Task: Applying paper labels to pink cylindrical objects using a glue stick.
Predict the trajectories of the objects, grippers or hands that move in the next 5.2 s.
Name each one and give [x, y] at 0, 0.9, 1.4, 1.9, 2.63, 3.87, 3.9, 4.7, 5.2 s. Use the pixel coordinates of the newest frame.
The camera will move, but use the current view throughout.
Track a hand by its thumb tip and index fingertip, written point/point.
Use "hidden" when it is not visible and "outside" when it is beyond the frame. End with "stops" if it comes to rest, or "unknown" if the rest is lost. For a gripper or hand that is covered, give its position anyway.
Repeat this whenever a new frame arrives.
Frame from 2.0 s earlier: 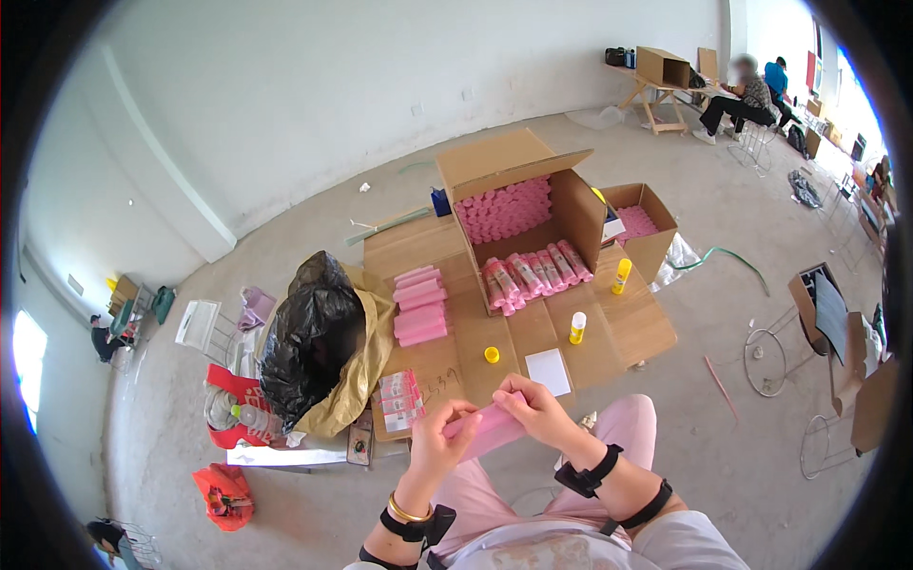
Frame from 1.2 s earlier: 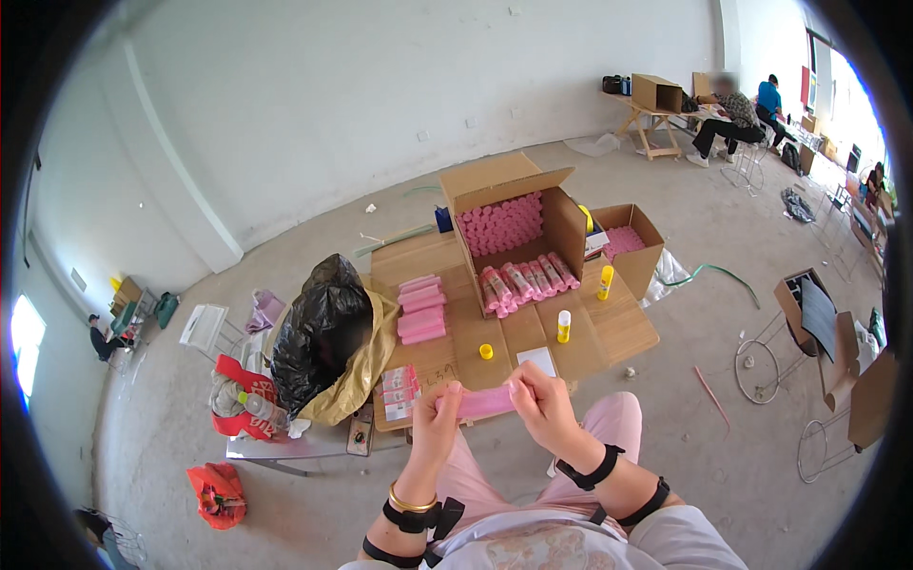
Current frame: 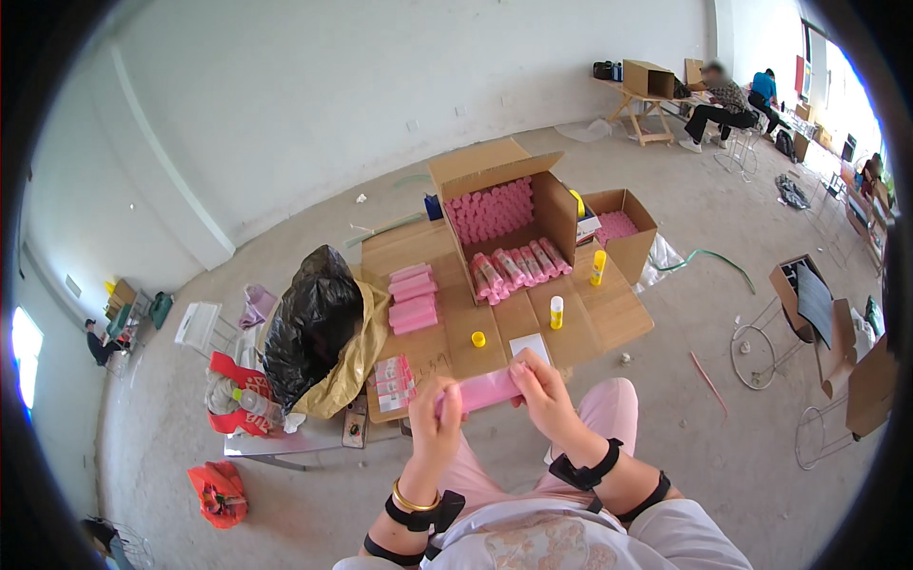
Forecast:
pink cylindrical roll: [484, 390] [485, 396] [483, 397] [483, 397] [485, 394] [503, 387] [502, 387] [538, 352] [529, 355]
left hand: [451, 384]/[462, 394] [452, 381]/[467, 394] [451, 383]/[463, 394] [451, 381]/[462, 388] [450, 379]/[467, 387] [480, 379]/[482, 389] [479, 378]/[481, 388] [500, 375]/[505, 379] [503, 370]/[510, 378]
right hand: [513, 366]/[512, 380] [517, 369]/[517, 382] [514, 373]/[517, 387] [517, 365]/[511, 379] [517, 372]/[517, 382] [529, 361]/[526, 377] [529, 361]/[525, 376] [565, 341]/[559, 353] [553, 341]/[550, 354]

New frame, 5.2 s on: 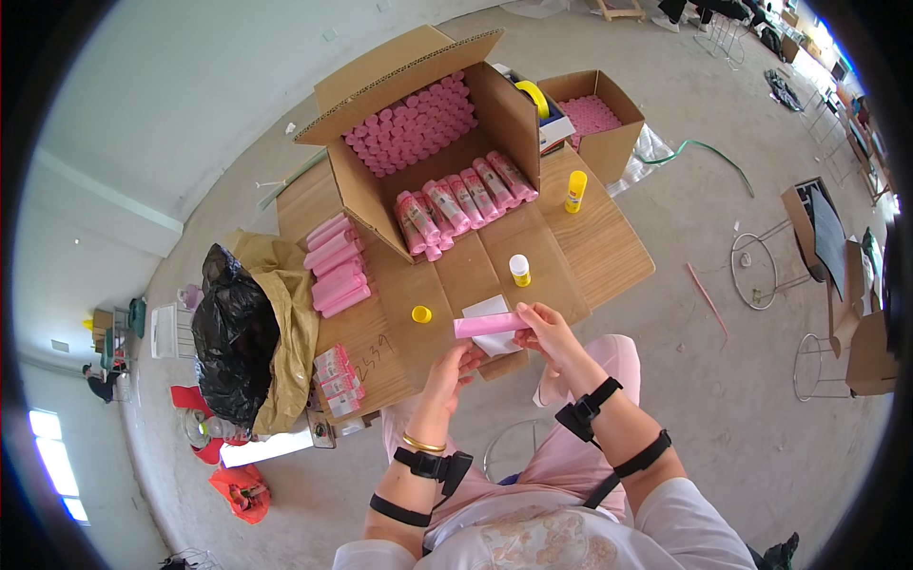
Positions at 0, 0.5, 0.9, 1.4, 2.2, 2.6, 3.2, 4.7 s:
pink cylindrical roll: [491, 325] [517, 306] [520, 304] [480, 346] [382, 462] [368, 479] [369, 487] [399, 506]
paper label with white back: [492, 328] [490, 327] [489, 322] [466, 351] [335, 515] [318, 537] [325, 551] outside
left hand: [462, 343]/[474, 347] [477, 333]/[478, 343] [472, 326]/[473, 331] [454, 364]/[457, 351] [394, 473]/[381, 449] [371, 484]/[367, 468] [361, 488]/[367, 481] [375, 509]/[374, 499]
right hand: [521, 303]/[519, 318] [551, 293]/[543, 305] [553, 291]/[545, 303] [528, 328]/[519, 330] [428, 465]/[418, 443] [412, 488]/[402, 468] [413, 494]/[405, 472] [420, 512]/[413, 496]

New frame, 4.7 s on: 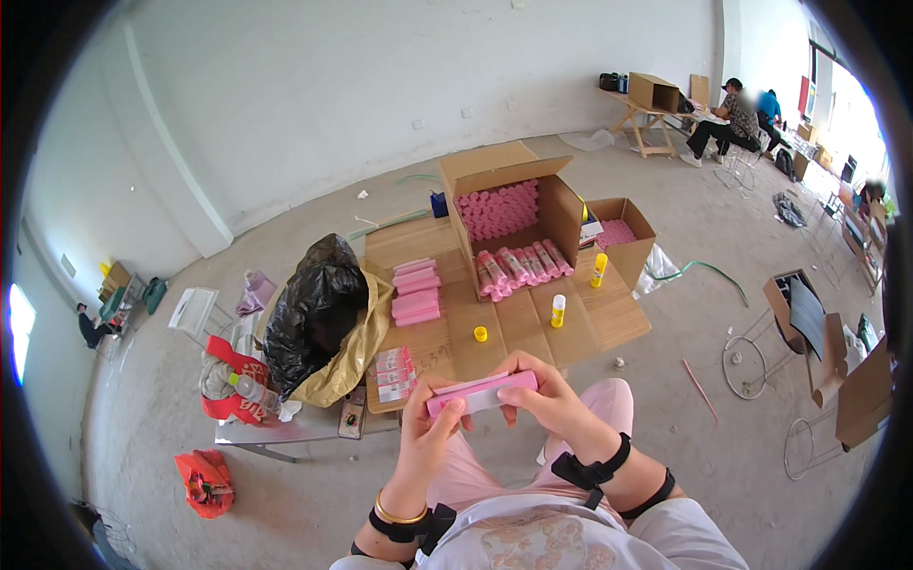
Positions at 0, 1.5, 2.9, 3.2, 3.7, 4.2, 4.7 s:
pink cylindrical roll: [482, 393] [481, 414] [468, 388] [474, 382] [490, 355] [475, 353] [486, 364]
paper label with white back: [481, 398] [481, 414] [468, 388] [474, 382] [488, 354] [475, 353] [486, 361]
uncapped yellow glue stick: [558, 311] [558, 311] [558, 311] [558, 311] [558, 311] [562, 317] [517, 353]
left hand: [459, 399]/[459, 393] [456, 429]/[466, 421] [436, 374]/[441, 376] [436, 369]/[442, 369] [456, 343]/[463, 334] [459, 336]/[491, 340] [466, 344]/[493, 350]
right hand: [502, 391]/[496, 383] [511, 420]/[500, 415] [493, 408]/[491, 386] [498, 400]/[491, 377] [500, 377]/[512, 357] [553, 329]/[565, 316] [497, 371]/[498, 340]

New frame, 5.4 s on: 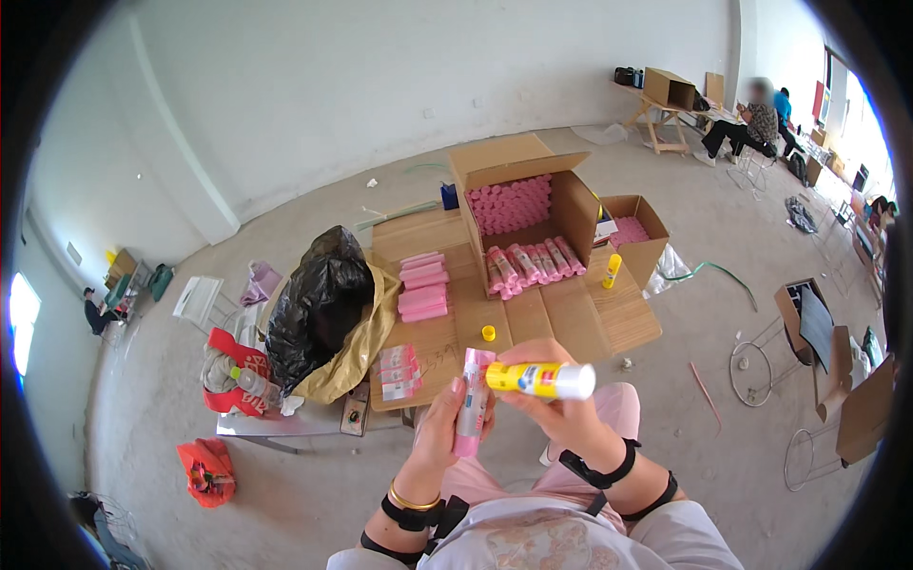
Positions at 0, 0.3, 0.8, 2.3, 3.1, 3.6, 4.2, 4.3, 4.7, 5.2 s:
pink cylindrical roll: [472, 402] [472, 407] [445, 382] [465, 389] [457, 373] [481, 383] [756, 405] [580, 329] [536, 390] [518, 374]
paper label with white back: [472, 399] [472, 405] [445, 379] [465, 386] [456, 371] [481, 383] [756, 405] [580, 329] [536, 390] [518, 374]
uncapped yellow glue stick: [539, 379] [560, 337] [506, 421] [571, 312] [539, 318] stops
left hand: [449, 377]/[487, 384] [453, 386]/[487, 386] [422, 369]/[455, 348] [446, 367]/[484, 363] [462, 370]/[477, 349] [484, 423]/[467, 345] [461, 416]/[432, 361] [455, 418]/[432, 370] [445, 397]/[435, 363] [501, 407]/[509, 393]
right hand: [504, 392]/[510, 361] [516, 363]/[525, 335] [477, 433]/[480, 404] [552, 321]/[561, 312] [546, 345]/[560, 321] [488, 392]/[476, 373] [667, 350]/[676, 328] [606, 340]/[607, 332] [549, 371]/[549, 358] [520, 376]/[514, 368]

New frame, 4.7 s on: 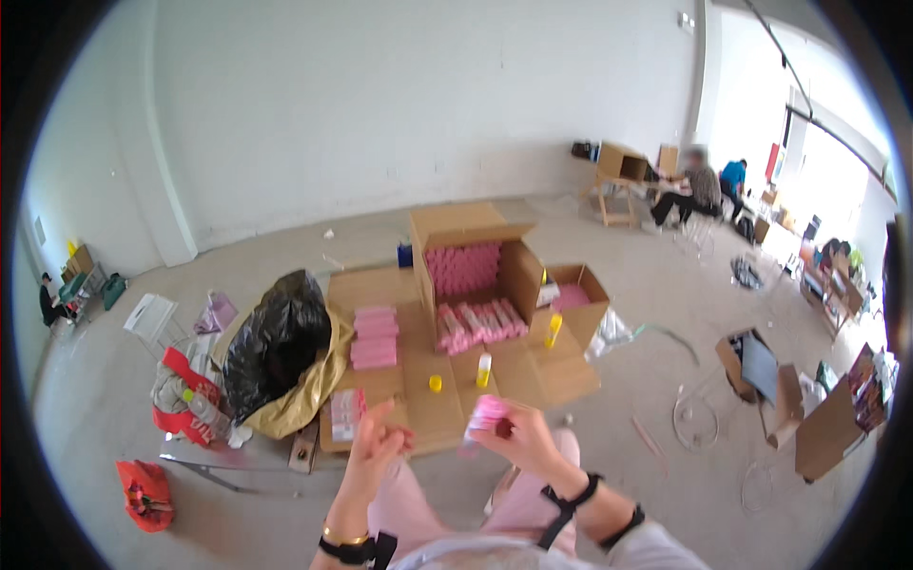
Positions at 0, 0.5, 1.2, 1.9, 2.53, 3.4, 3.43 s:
pink cylindrical roll: [484, 423] [466, 414] [472, 401] [500, 322] [501, 313] stops
paper label with white back: [484, 423] [466, 414] [472, 401] [500, 322] [501, 313] stops
small stack of paper labels: [345, 412] [345, 412] [345, 412] [345, 412] [349, 412] [327, 394] [332, 391]
left hand: [398, 432]/[389, 400] [450, 444]/[457, 433] [461, 431]/[464, 430] [404, 403]/[405, 400] [376, 434]/[359, 411] [321, 413]/[318, 404] [321, 408]/[319, 399]
right hand: [495, 407]/[495, 396] [468, 417]/[462, 410] [491, 380]/[480, 391] [502, 330]/[509, 328] [553, 379]/[551, 382] [480, 418]/[477, 420] [473, 417]/[471, 420]

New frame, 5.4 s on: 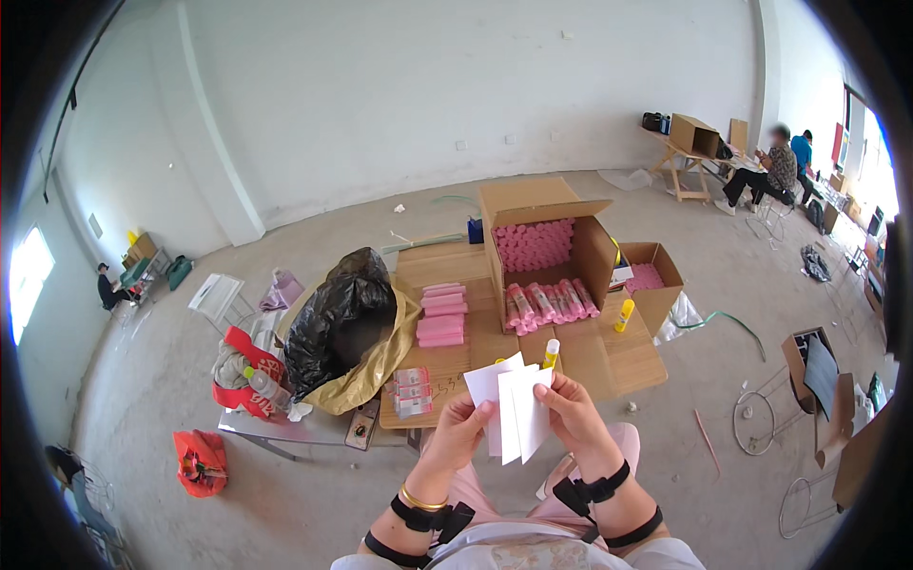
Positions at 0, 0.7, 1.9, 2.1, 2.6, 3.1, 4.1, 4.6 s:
small stack of paper labels: [509, 406] [513, 390] [509, 391] [509, 391] [508, 393] [503, 390] [520, 427] [528, 416]
left hand: [486, 403]/[498, 393] [478, 386]/[486, 393] [471, 386]/[488, 387] [471, 384]/[486, 392] [470, 384]/[481, 395] [471, 383]/[472, 403] [512, 423]/[514, 420] [521, 416]/[521, 410]
right hand: [539, 385]/[537, 385] [550, 386]/[557, 382] [540, 387]/[546, 379] [539, 388]/[544, 379] [535, 391]/[541, 382] [517, 400]/[529, 394] [523, 424]/[525, 422] [547, 420]/[545, 420]

